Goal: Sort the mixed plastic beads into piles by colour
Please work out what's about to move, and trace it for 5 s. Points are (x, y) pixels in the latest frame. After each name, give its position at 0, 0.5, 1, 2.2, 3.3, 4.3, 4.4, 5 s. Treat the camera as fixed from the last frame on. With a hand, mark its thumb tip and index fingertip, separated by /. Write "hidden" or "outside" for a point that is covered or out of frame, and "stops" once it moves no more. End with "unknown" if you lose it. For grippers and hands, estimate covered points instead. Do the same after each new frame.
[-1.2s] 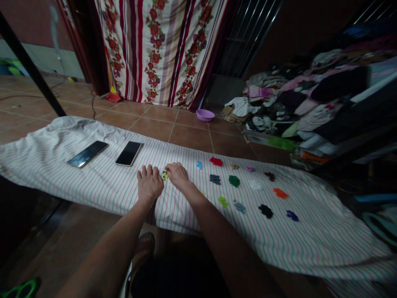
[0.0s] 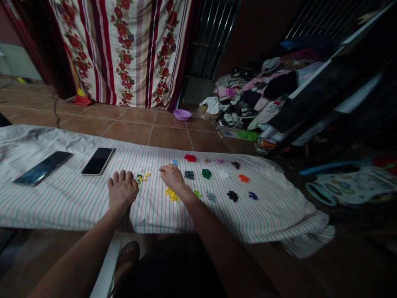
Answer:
dark green bead: (160, 171) (195, 168) (207, 168) hidden hidden hidden hidden hidden
dark green bead: hidden hidden hidden hidden hidden (139, 179) (140, 178) (156, 173)
right hand: (163, 172)/(159, 171) (197, 170)/(193, 168) (210, 170)/(205, 169) (198, 169)/(192, 167) (141, 180)/(134, 180) (143, 182)/(137, 181) (144, 182)/(137, 181) (158, 176)/(154, 174)

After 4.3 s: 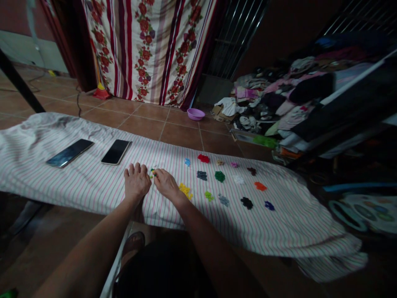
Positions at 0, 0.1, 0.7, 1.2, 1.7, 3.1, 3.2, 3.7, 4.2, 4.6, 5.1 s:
dark green bead: (153, 174) (154, 173) (170, 170) (199, 169) (221, 172) hidden hidden hidden hidden hidden hidden
yellow bead: hidden hidden hidden (174, 175) (174, 175) (174, 175) (174, 175) (173, 174) (179, 176) (189, 186) hidden
right hand: (157, 177)/(151, 175) (158, 178)/(152, 175) (172, 173)/(168, 171) (202, 172)/(196, 169) (224, 174)/(219, 171) (203, 174)/(199, 173) (198, 174)/(193, 172) (175, 175)/(171, 174) (182, 178)/(177, 179) (191, 187)/(186, 187) (180, 191)/(178, 184)

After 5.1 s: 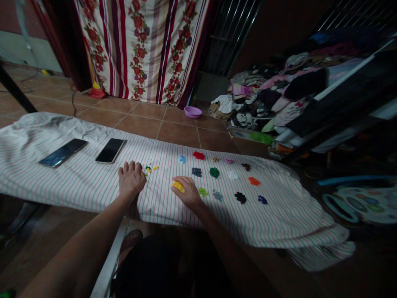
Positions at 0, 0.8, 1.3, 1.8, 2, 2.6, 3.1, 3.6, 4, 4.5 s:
yellow bead: (157, 168) (157, 168) (157, 168) (158, 168) (158, 168) (170, 167) (179, 177) hidden hidden hidden
right hand: (174, 187)/(172, 181) (170, 180)/(167, 180) (165, 173)/(160, 170) (159, 168)/(155, 168) (159, 169)/(157, 169) (172, 170)/(169, 170) (182, 179)/(177, 178) (176, 187)/(175, 181) (175, 188)/(172, 186) (175, 186)/(171, 185)

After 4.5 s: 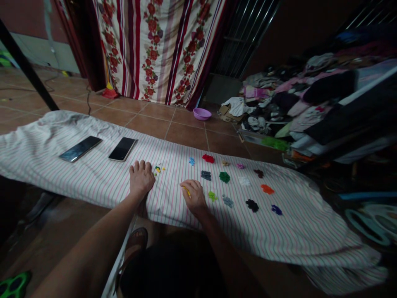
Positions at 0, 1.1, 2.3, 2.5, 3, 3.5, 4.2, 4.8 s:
right hand: (184, 188)/(180, 187) (168, 175)/(163, 173) (188, 177)/(186, 177) (190, 179)/(188, 179) (194, 185)/(189, 182) (186, 191)/(184, 186) (184, 187)/(180, 187) (183, 187)/(181, 189)

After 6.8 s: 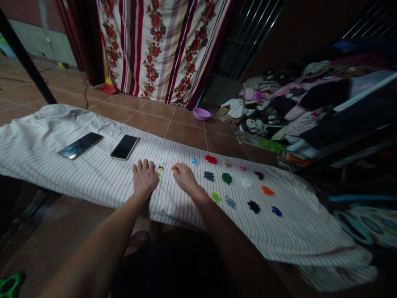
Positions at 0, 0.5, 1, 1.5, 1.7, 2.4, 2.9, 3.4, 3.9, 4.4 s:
yellow bead: (174, 170) (188, 174) (191, 184) hidden hidden hidden hidden hidden hidden hidden
right hand: (177, 172)/(171, 171) (190, 177)/(186, 177) (195, 186)/(188, 186) (183, 195)/(184, 186) (187, 191)/(184, 189) (191, 190)/(186, 190) (189, 190)/(187, 189) (189, 190)/(186, 188) (187, 192)/(186, 184) (188, 191)/(187, 184)

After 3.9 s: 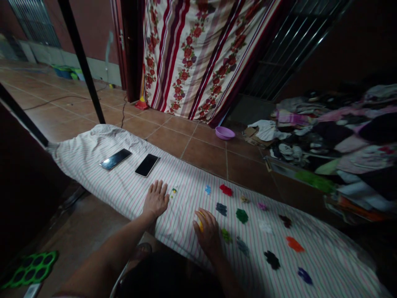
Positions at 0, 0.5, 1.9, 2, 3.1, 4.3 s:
yellow bead: (174, 193) (174, 193) (174, 193) (175, 193) (181, 194) (206, 206)
right hand: (195, 221)/(195, 213) (196, 221)/(196, 213) (175, 193)/(173, 193) (175, 193)/(173, 193) (180, 192)/(178, 193) (207, 207)/(206, 205)

